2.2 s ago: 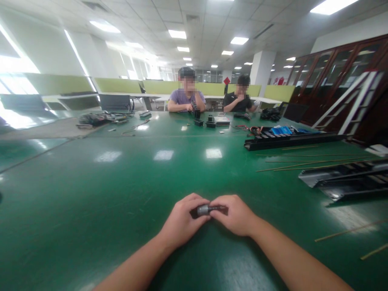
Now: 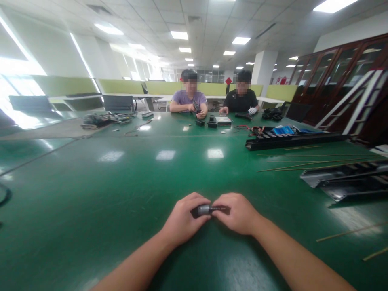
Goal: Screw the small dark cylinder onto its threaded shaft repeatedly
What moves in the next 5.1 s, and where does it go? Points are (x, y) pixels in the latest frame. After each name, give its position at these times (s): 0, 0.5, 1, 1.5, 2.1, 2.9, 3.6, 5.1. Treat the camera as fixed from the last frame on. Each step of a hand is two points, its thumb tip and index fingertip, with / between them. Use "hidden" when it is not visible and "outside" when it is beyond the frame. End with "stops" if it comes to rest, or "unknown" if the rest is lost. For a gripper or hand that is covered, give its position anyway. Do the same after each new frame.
dark threaded shaft with silver collar: (207, 209) (207, 209) (206, 209) (207, 209) (207, 208) (205, 206) (204, 206) (201, 202)
left hand: (208, 215)/(213, 206) (208, 215)/(212, 206) (207, 215)/(212, 205) (207, 215)/(212, 205) (207, 214)/(211, 205) (204, 212)/(209, 202) (204, 212)/(209, 201) (203, 208)/(204, 198)
right hand: (214, 213)/(212, 211) (215, 213)/(213, 211) (215, 212)/(213, 211) (216, 212)/(214, 210) (218, 211)/(216, 209) (220, 208)/(218, 207) (221, 208)/(219, 207) (225, 205)/(223, 203)

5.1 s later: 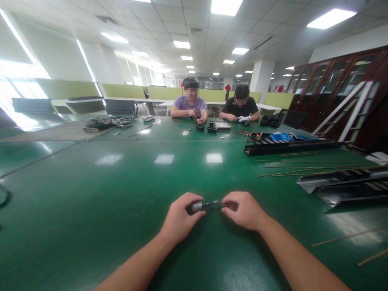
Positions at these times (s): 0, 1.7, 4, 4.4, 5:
dark threaded shaft with silver collar: hidden hidden hidden (77, 215) (189, 201)
right hand: (224, 209)/(222, 207) (220, 237)/(214, 225) (222, 244)/(210, 223) (216, 218)/(213, 212) (216, 211)/(212, 203)

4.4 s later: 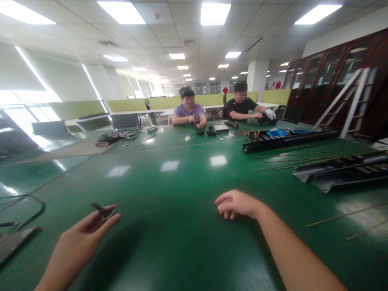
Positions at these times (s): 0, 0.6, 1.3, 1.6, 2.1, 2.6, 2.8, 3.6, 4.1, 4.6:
dark threaded shaft with silver collar: (103, 212) (193, 197) (201, 204) stops
left hand: (122, 212)/(114, 210) (196, 201)/(194, 195) (199, 208)/(202, 201) (199, 209)/(203, 203) (199, 207)/(202, 202) (201, 209)/(200, 203) (202, 213)/(202, 203) (201, 211)/(202, 203) stops
right hand: (217, 209)/(214, 205) (217, 204)/(213, 198) (211, 211)/(205, 201) (210, 212)/(205, 202) (206, 211)/(203, 199) (204, 207)/(200, 205) (205, 209)/(201, 207) stops

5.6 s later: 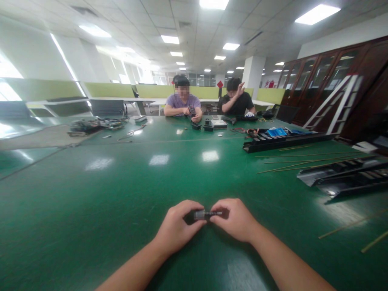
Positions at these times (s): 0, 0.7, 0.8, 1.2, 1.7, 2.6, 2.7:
right hand: (213, 219)/(211, 217) (216, 217)/(214, 215) (216, 216)/(214, 214) (218, 215)/(216, 213) stops

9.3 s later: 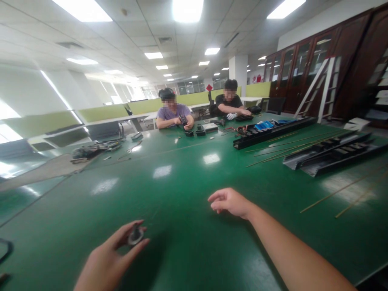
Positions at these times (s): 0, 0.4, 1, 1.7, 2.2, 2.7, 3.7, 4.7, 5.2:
dark threaded shaft with silver collar: (136, 234) (201, 203) (204, 208) stops
left hand: (157, 234)/(152, 219) (204, 208)/(205, 199) (205, 215)/(205, 205) stops
right hand: (211, 207)/(208, 203) (217, 207)/(210, 195) (215, 211)/(208, 203) (212, 211)/(207, 210) (213, 212)/(208, 210) (212, 212)/(209, 210) (213, 210)/(211, 210) stops

